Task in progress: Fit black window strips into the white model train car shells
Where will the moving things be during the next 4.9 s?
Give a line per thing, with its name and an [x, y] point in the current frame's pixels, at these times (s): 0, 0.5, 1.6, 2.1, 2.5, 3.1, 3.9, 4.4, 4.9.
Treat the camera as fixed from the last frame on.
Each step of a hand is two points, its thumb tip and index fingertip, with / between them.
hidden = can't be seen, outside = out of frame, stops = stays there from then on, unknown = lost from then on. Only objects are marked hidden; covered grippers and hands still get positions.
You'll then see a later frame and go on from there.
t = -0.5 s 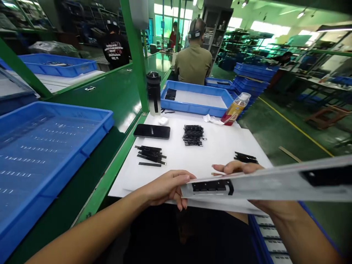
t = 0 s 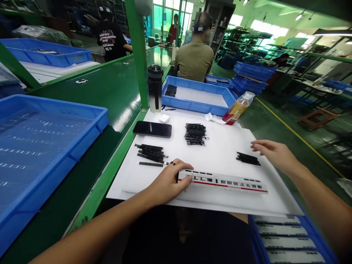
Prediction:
black window frame strip: hidden [202, 139] [196, 181] [195, 185] hidden hidden hidden hidden hidden
black window frame strip: hidden hidden hidden hidden hidden [194, 141] [196, 177] [195, 181] [196, 181]
left hand: [191, 177]/[194, 170] [190, 177]/[193, 170] [188, 175]/[191, 170] [189, 185]/[195, 178] [191, 178]/[191, 164] [189, 171]/[190, 169] [190, 173]/[190, 172] [192, 181]/[192, 178] [193, 177]/[192, 177]
right hand: [252, 143]/[249, 143] [211, 139]/[210, 140] [206, 181]/[206, 179] [201, 184]/[200, 176] [211, 184]/[210, 175] [201, 140]/[199, 140] [209, 180]/[203, 181] [203, 179]/[203, 180] [202, 183]/[199, 174]

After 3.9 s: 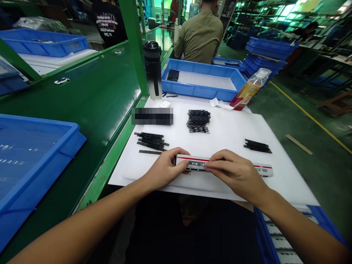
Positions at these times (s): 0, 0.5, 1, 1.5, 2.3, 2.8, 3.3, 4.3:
white train car shell with red stripe: [223, 166] [225, 168] [224, 170] [223, 169] [220, 168] [226, 165] [228, 166] [227, 174]
dark solid window strip: hidden hidden hidden hidden [162, 137] [198, 165] [200, 168] [203, 175]
left hand: [191, 161]/[192, 160] [193, 169]/[194, 165] [194, 165]/[194, 164] [196, 176]/[194, 162] [192, 171]/[196, 156] [190, 160]/[196, 154] [195, 165]/[196, 156] [195, 173]/[196, 163]
right hand: [211, 168]/[205, 168] [206, 167]/[206, 168] [205, 171]/[201, 162] [203, 157]/[197, 155] [171, 137]/[171, 141] [207, 164]/[211, 165] [203, 166]/[208, 151] [216, 175]/[212, 165]

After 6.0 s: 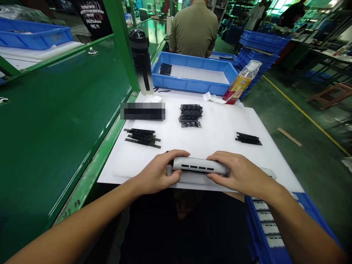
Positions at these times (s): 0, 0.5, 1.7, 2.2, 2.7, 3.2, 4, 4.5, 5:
white train car shell with red stripe: [223, 169] [217, 160] [217, 163] [217, 164] stops
dark solid window strip: hidden hidden [185, 158] [190, 163] [186, 158] [194, 154] [189, 161] [190, 163] [193, 167]
left hand: [178, 171]/[189, 155] [180, 153]/[183, 148] [178, 148]/[185, 155] [181, 159]/[181, 161] [178, 148]/[182, 158] [178, 148]/[182, 158] [182, 158]/[184, 155] [182, 161]/[178, 164] [185, 167]/[181, 167]
right hand: [209, 174]/[204, 162] [204, 167]/[205, 155] [198, 162]/[193, 163] [199, 163]/[196, 155] [198, 161]/[195, 162] [206, 157]/[203, 159] [196, 159]/[197, 156] [202, 162]/[209, 166] [205, 167]/[210, 171]

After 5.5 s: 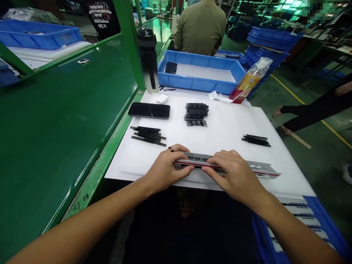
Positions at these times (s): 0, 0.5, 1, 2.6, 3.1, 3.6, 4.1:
white train car shell with red stripe: [225, 165] [223, 163] [227, 166] hidden hidden hidden outside
white train car shell with red stripe: hidden hidden hidden [311, 253] outside outside [274, 175]
left hand: [192, 167]/[190, 168] [191, 159]/[189, 151] [189, 170]/[191, 159] unknown
right hand: [205, 166]/[207, 168] [209, 168]/[205, 155] [213, 172]/[207, 157] [328, 235]/[337, 232] unknown

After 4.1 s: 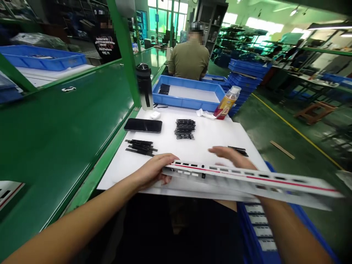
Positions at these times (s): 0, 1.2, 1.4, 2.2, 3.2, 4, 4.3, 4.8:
white train car shell with red stripe: [242, 178] [203, 166] [204, 166] [205, 170] [206, 171] [203, 165] stops
black window frame strip: hidden [185, 142] [184, 165] [182, 172] [185, 174] hidden hidden hidden
left hand: [178, 158]/[182, 164] [173, 156]/[179, 159] [172, 155]/[179, 160] [177, 170]/[181, 163] [177, 171]/[183, 163] [180, 173]/[180, 159] [178, 169]/[181, 162] [175, 157]/[177, 165]
right hand: [221, 163]/[216, 150] [194, 140]/[193, 143] [192, 162]/[192, 163] [187, 170]/[190, 163] [194, 172]/[190, 165] [188, 164]/[189, 165] [187, 154]/[188, 158] [188, 137]/[189, 138]

